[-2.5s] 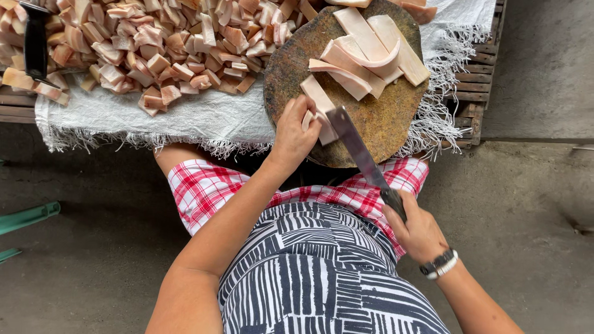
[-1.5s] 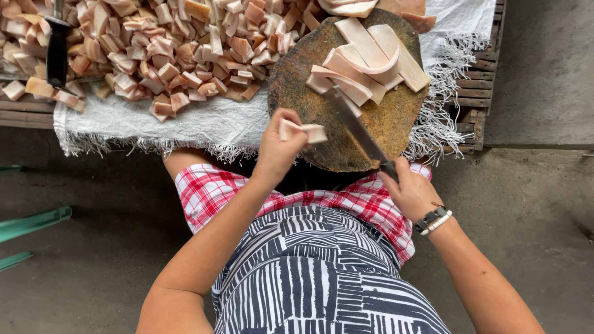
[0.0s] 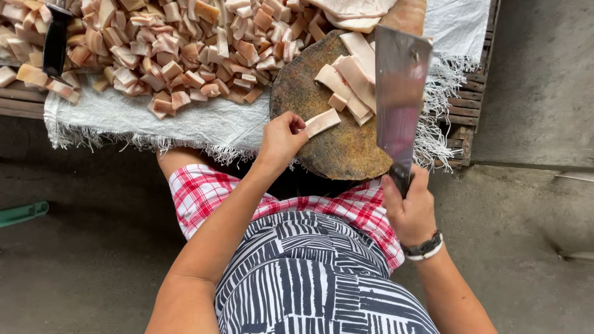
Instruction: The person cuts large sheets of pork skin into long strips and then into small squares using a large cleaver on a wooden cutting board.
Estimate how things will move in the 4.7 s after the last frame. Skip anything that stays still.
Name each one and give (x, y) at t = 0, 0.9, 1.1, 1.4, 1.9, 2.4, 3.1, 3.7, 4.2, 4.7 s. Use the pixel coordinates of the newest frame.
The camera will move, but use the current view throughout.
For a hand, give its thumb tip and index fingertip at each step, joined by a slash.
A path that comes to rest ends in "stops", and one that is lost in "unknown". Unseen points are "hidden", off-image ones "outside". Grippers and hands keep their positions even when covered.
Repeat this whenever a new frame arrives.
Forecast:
large steel cleaver with black handle: (400, 111) (343, 148) (346, 156) (346, 150) (356, 126) (347, 137) (347, 156) (359, 126) (343, 135) (369, 96)
pale pork skin strip: (321, 122) (309, 119) (308, 125) (317, 122) (316, 125) (314, 124) (314, 124) (331, 119) (324, 121) (331, 118)
left hand: (305, 134)/(301, 128) (294, 135)/(291, 128) (292, 136)/(288, 132) (306, 142)/(302, 138) (303, 131)/(297, 129) (303, 132)/(301, 127) (311, 136)/(300, 122) (328, 129)/(322, 112) (318, 124)/(312, 111) (323, 124)/(324, 106)
right hand: (386, 183)/(399, 175) (356, 197)/(367, 188) (362, 205)/(376, 197) (357, 199)/(374, 194) (365, 178)/(376, 173) (361, 187)/(375, 181) (364, 207)/(378, 201) (367, 179)/(378, 176) (356, 180)/(371, 174) (375, 156)/(386, 154)

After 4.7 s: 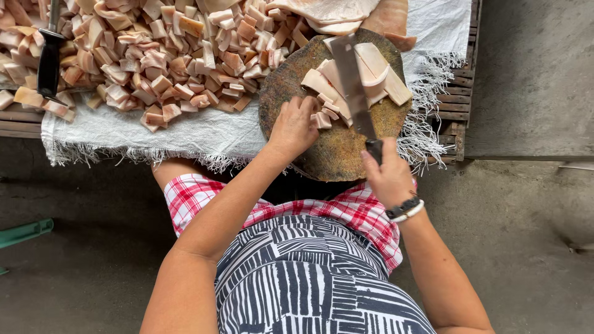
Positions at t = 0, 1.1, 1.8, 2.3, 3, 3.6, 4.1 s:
large steel cleaver with black handle: (355, 96) (367, 97) (358, 82) (334, 120) (355, 92) (370, 97) (354, 103)
pale pork skin strip: (325, 89) (353, 69) (334, 101) (303, 122) (312, 118) stops
left hand: (313, 127)/(312, 109) (320, 89)/(319, 85) (310, 116)/(308, 107) (288, 128)/(284, 125) (297, 124)/(293, 120) (299, 126)/(294, 122) (302, 125)/(297, 120)
right hand: (365, 154)/(376, 151) (369, 156)/(377, 146) (370, 133)/(380, 121) (353, 167)/(361, 153) (369, 147)/(378, 139) (377, 161)/(389, 153) (365, 163)/(377, 159)

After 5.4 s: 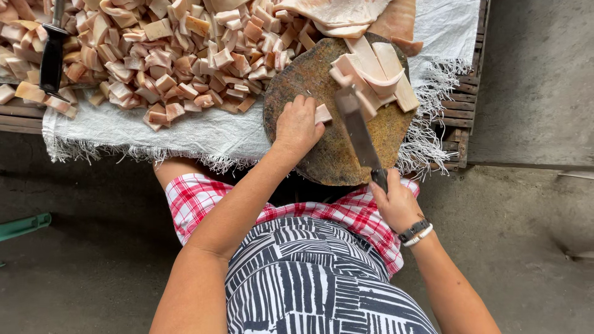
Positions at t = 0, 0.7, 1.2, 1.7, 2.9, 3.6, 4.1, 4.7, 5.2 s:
large steel cleaver with black handle: (359, 136) (341, 130) (413, 105) (412, 121) (340, 119) (410, 88) (371, 95) (373, 104) (366, 109)
pale pork skin strip: (362, 100) (362, 100) (362, 100) (362, 100) hidden (327, 109) (327, 110) (322, 113) (317, 119)
left hand: (320, 127)/(313, 107) (317, 128)/(312, 110) (352, 124)/(373, 77) (315, 70)/(320, 61) (285, 61)/(276, 44) (305, 132)/(309, 109) (306, 129)/(307, 113) (307, 126)/(305, 118) (305, 127)/(298, 120)
right hand: (371, 185)/(384, 180) (358, 181)/(370, 174) (400, 170)/(408, 165) (401, 179)/(406, 174) (357, 167)/(364, 164) (386, 165)/(398, 158) (374, 171)/(386, 166) (368, 172)/(380, 167) (358, 175)/(371, 171)

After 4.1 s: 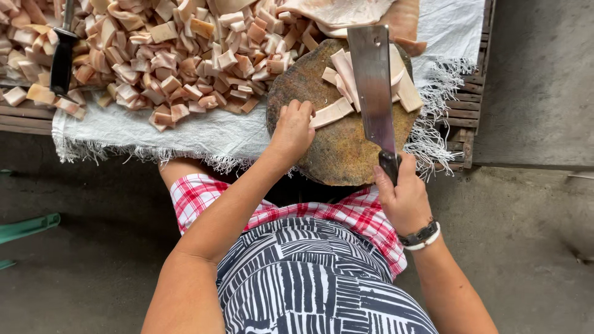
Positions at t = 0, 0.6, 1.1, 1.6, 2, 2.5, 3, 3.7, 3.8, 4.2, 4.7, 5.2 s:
large steel cleaver with black handle: (376, 97) (378, 107) (371, 111) (385, 104) (430, 108) (407, 129) (396, 120) (355, 148) (367, 124) (349, 141) (343, 145) (337, 142)
pale pork skin strip: (330, 113) (325, 117) (320, 122) (331, 110) hidden hidden hidden hidden hidden hidden hidden hidden
pale pork skin strip: (346, 76) (346, 76) (346, 76) (346, 76) (346, 76) (375, 83) (366, 89) (314, 125) (312, 122) (316, 122) (316, 123) (314, 127)
left hand: (310, 131)/(312, 116) (311, 128)/(309, 120) (309, 129)/(302, 122) (327, 110)/(327, 93) (336, 76)/(336, 65) (347, 67)/(363, 60) (322, 110)/(319, 87) (298, 139)/(300, 128) (300, 136)/(302, 126) (308, 134)/(308, 119) (307, 135)/(307, 121) (303, 130)/(294, 121)
right hand: (379, 175)/(391, 169) (372, 175)/(385, 170) (362, 179)/(375, 175) (384, 178)/(395, 163) (410, 181)/(419, 166) (399, 195)/(405, 181) (390, 186)/(396, 172) (371, 191)/(381, 179) (382, 184)/(394, 175) (366, 185)/(377, 175) (360, 190)/(372, 182) (355, 192)/(366, 188)

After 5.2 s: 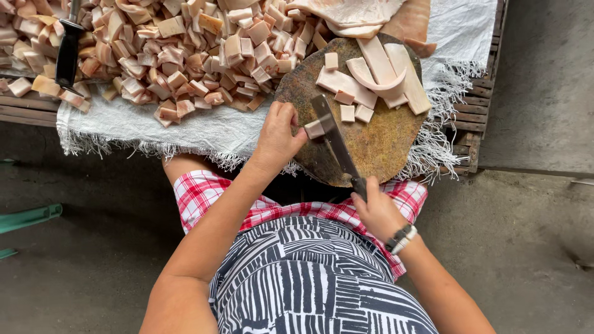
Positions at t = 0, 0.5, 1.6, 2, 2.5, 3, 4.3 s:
large steel cleaver with black handle: (336, 142) (406, 114) (378, 146) (379, 144) (379, 104) (371, 119) (392, 93)
wide pork skin strip: (346, 87) (346, 87) (346, 87) (348, 74) (333, 113) (319, 110) (324, 112)
left hand: (302, 130)/(293, 121) (342, 123)/(348, 103) (291, 70)/(294, 43) (321, 77)/(323, 50) (308, 129)/(301, 107) (312, 134)/(300, 114) (316, 130)/(309, 118)
right hand: (355, 192)/(365, 188) (402, 186)/(410, 177) (385, 202)/(389, 196) (391, 202)/(392, 204) (389, 176)/(394, 171) (385, 182)/(394, 183) (386, 176)/(395, 175)

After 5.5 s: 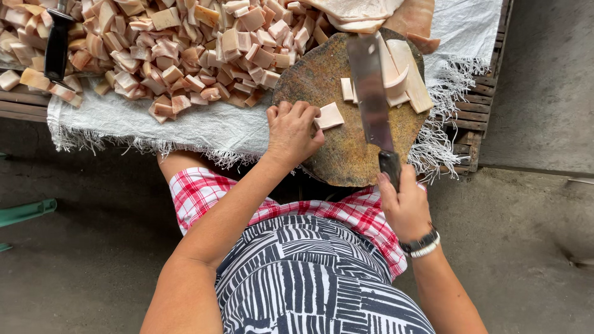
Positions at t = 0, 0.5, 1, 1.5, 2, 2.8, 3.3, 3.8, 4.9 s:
large steel cleaver with black handle: (372, 102) (346, 134) (393, 109) (391, 105) (353, 133) (423, 135) (422, 133) (376, 127) (361, 138)
wide pork skin strip: (328, 116) (318, 128) (321, 129) (323, 118) (326, 124) hidden hidden hidden hidden
curled pork skin strip: (394, 83) (394, 83) (394, 83) (394, 83) (394, 83) (394, 83) (421, 88) (377, 115) (363, 120)
left hand: (316, 130)/(315, 117) (318, 134)/(313, 123) (310, 136)/(322, 115) (318, 126)/(306, 108) (323, 136)/(322, 117) (259, 15)/outside (358, 93)/(364, 84) (316, 124)/(328, 105) (311, 130)/(317, 117)
right hand: (383, 177)/(391, 175) (368, 189)/(383, 188) (387, 193)/(396, 189) (380, 196)/(390, 190) (369, 194)/(380, 195) (414, 203)/(417, 207) (407, 202)/(411, 206) (381, 188)/(387, 189) (374, 185)/(388, 183)

